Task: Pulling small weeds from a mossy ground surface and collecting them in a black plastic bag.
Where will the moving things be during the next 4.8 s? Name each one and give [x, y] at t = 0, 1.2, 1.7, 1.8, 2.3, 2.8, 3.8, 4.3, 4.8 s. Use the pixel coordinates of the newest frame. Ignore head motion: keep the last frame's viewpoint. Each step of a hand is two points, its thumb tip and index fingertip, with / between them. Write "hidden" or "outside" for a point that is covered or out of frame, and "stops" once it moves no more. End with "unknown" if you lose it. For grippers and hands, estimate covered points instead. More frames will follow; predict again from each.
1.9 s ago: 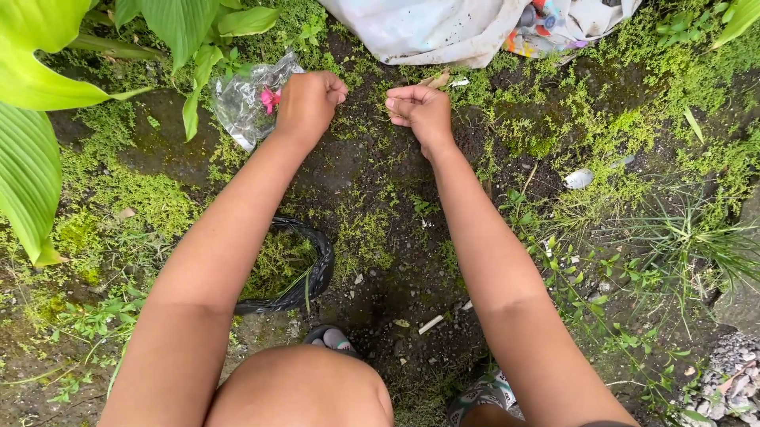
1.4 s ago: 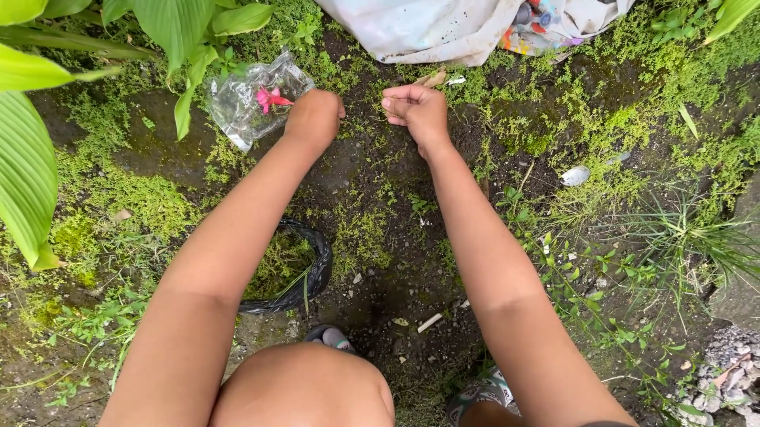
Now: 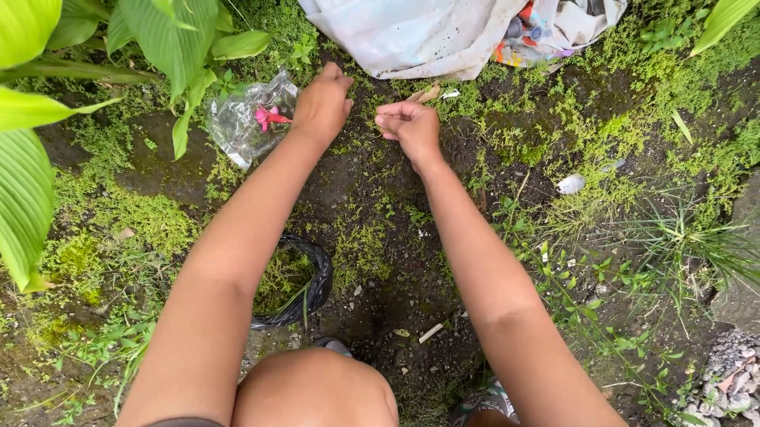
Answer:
small tuft of mossy weeds: hidden hidden hidden hidden [344, 109] [351, 115] [317, 149] [289, 185] [258, 220]
left hand: [344, 104]/[349, 84] [322, 87]/[326, 91] [308, 101]/[324, 114] [319, 91]/[322, 108] [344, 102]/[345, 102] [346, 110]/[350, 104] [315, 142]/[317, 134] [282, 183]/[284, 174] [245, 223]/[247, 214]
right hand: [377, 119]/[377, 109] [377, 120]/[377, 112] [379, 118]/[379, 110] [379, 118]/[379, 110] [379, 119]/[378, 109] [377, 119]/[379, 109] [360, 147]/[363, 138] [308, 175]/[310, 163] [272, 210]/[272, 199]

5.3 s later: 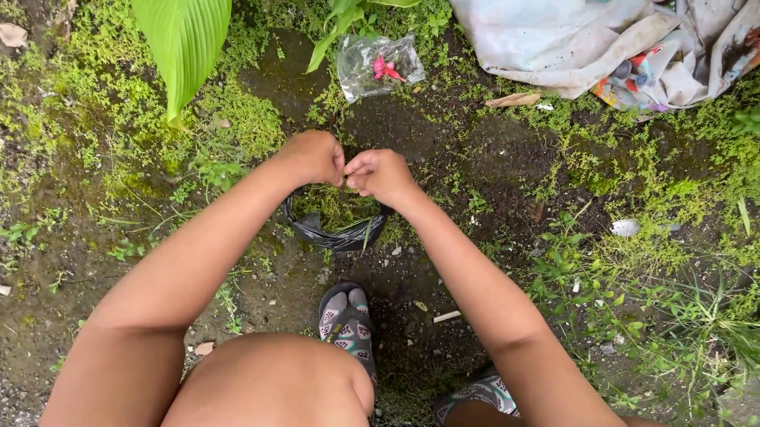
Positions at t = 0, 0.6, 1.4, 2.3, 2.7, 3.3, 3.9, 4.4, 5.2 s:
black plastic bag: [336, 211] [334, 219] [339, 210] [353, 187] [350, 179] stops
clear plastic wrapper: [379, 65] [379, 65] [379, 65] [379, 65] [379, 65] [381, 56] [382, 55] [353, 52] [129, 124]
left hand: [339, 182]/[340, 178] [328, 198]/[329, 198] [335, 158]/[334, 163] [385, 135]/[384, 120] [401, 110]/[408, 108] [382, 92]/[399, 83] [375, 88]/[404, 79] [346, 85]/[361, 74] [322, 76]/[319, 86]
right hand: [349, 184]/[346, 173] [346, 202]/[345, 203] [377, 188]/[375, 178] [404, 154]/[401, 146] [420, 143]/[417, 138] [422, 146]/[418, 137] [425, 119]/[420, 107] [416, 120]/[412, 108] [415, 121]/[409, 110]

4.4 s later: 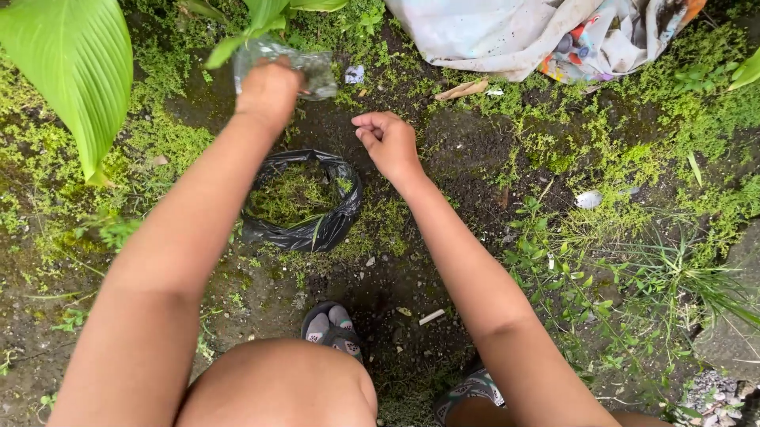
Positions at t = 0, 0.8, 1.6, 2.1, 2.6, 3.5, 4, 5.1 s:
clear plastic wrapper: [285, 65] [47, 182] stops
thin brown twig: hidden [300, 83] [300, 83] [300, 83] [300, 83] [300, 71] [301, 64] [299, 70]
left hand: [280, 105]/[294, 90] [252, 100]/[250, 112] [317, 95]/[321, 66] [352, 107]/[368, 76] [363, 94]/[379, 64] [301, 79]/[315, 68] [284, 76]/[294, 62] [282, 68]/[284, 72]
right hand: [360, 133]/[353, 121] [359, 134]/[351, 123] [375, 117]/[369, 104] [380, 100]/[375, 86] [388, 90]/[384, 77] [362, 82]/[358, 67] [343, 85]/[340, 69] [337, 63]/[330, 59]

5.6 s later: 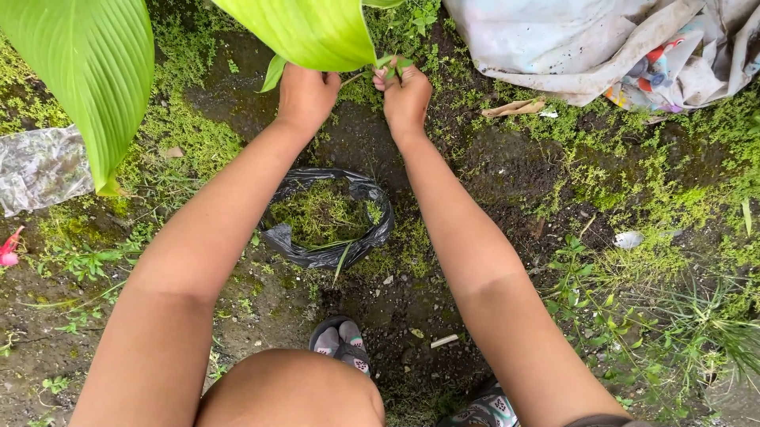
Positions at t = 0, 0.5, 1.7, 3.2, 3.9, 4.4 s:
thin brown twig: [353, 78] [382, 63] stops
leafy weed sprig: [393, 66] [436, 62] [404, 92] [405, 98] stops
small tuft of mossy weeds: hidden hidden hidden [344, 80] [359, 80] [329, 77]
left hand: [326, 74]/[326, 86] [341, 71]/[337, 81] [345, 74]/[355, 77] [331, 77]/[343, 77] [337, 85]/[354, 77] [306, 71]/[322, 67]
right hand: [384, 73]/[380, 61] [421, 58]/[427, 54] [395, 94]/[394, 88] [393, 94]/[393, 92] stops

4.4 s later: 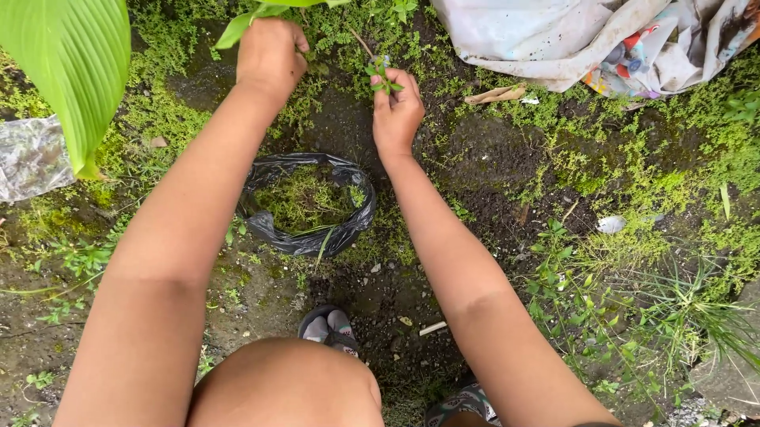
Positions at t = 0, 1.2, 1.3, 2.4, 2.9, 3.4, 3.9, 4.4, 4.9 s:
leafy weed sprig: [384, 78] [381, 80] [381, 79] [381, 80] [387, 77] [347, 86] [371, 81] [391, 65] [413, 84]
small tuft of mossy weeds: [313, 63] [307, 76] [306, 70] [311, 96] [320, 62] [332, 60] [334, 60] [336, 54] [351, 63]
left hand: [290, 57]/[306, 53] [293, 83]/[300, 75] [298, 79]/[302, 73] [301, 107]/[308, 91] [321, 71]/[326, 59] [326, 72]/[329, 57] [333, 73]/[334, 58] [337, 67]/[338, 51] [359, 69]/[354, 64]
right hand: [376, 80]/[376, 79] [375, 83]/[374, 81] [374, 81]/[373, 82] [375, 84]/[374, 81] [378, 79]/[379, 72] [353, 88]/[346, 86] [376, 76]/[368, 67] [392, 69]/[386, 56] [406, 97]/[407, 80]

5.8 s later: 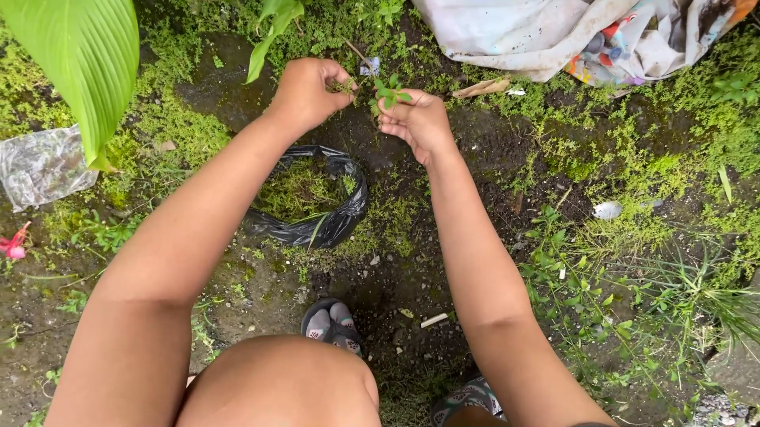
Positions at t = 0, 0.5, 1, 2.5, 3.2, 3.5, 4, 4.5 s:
leafy weed sprig: [389, 93] [350, 97] [291, 163] hidden hidden hidden hidden hidden
small tuft of mossy weeds: [349, 87] [316, 119] [277, 175] hidden hidden hidden hidden hidden
left hand: [351, 99]/[349, 83] [318, 135]/[318, 117] [290, 198]/[293, 178] [271, 176]/[267, 181] [284, 174]/[279, 181] [303, 155]/[300, 167] [337, 132]/[337, 142] [358, 108]/[358, 123]
right hand: [381, 106]/[383, 98] [339, 116]/[339, 108] [292, 177]/[287, 169] [293, 217]/[287, 209] [299, 208]/[297, 204] [321, 184]/[317, 179] [358, 149]/[351, 143] [376, 121]/[368, 114]

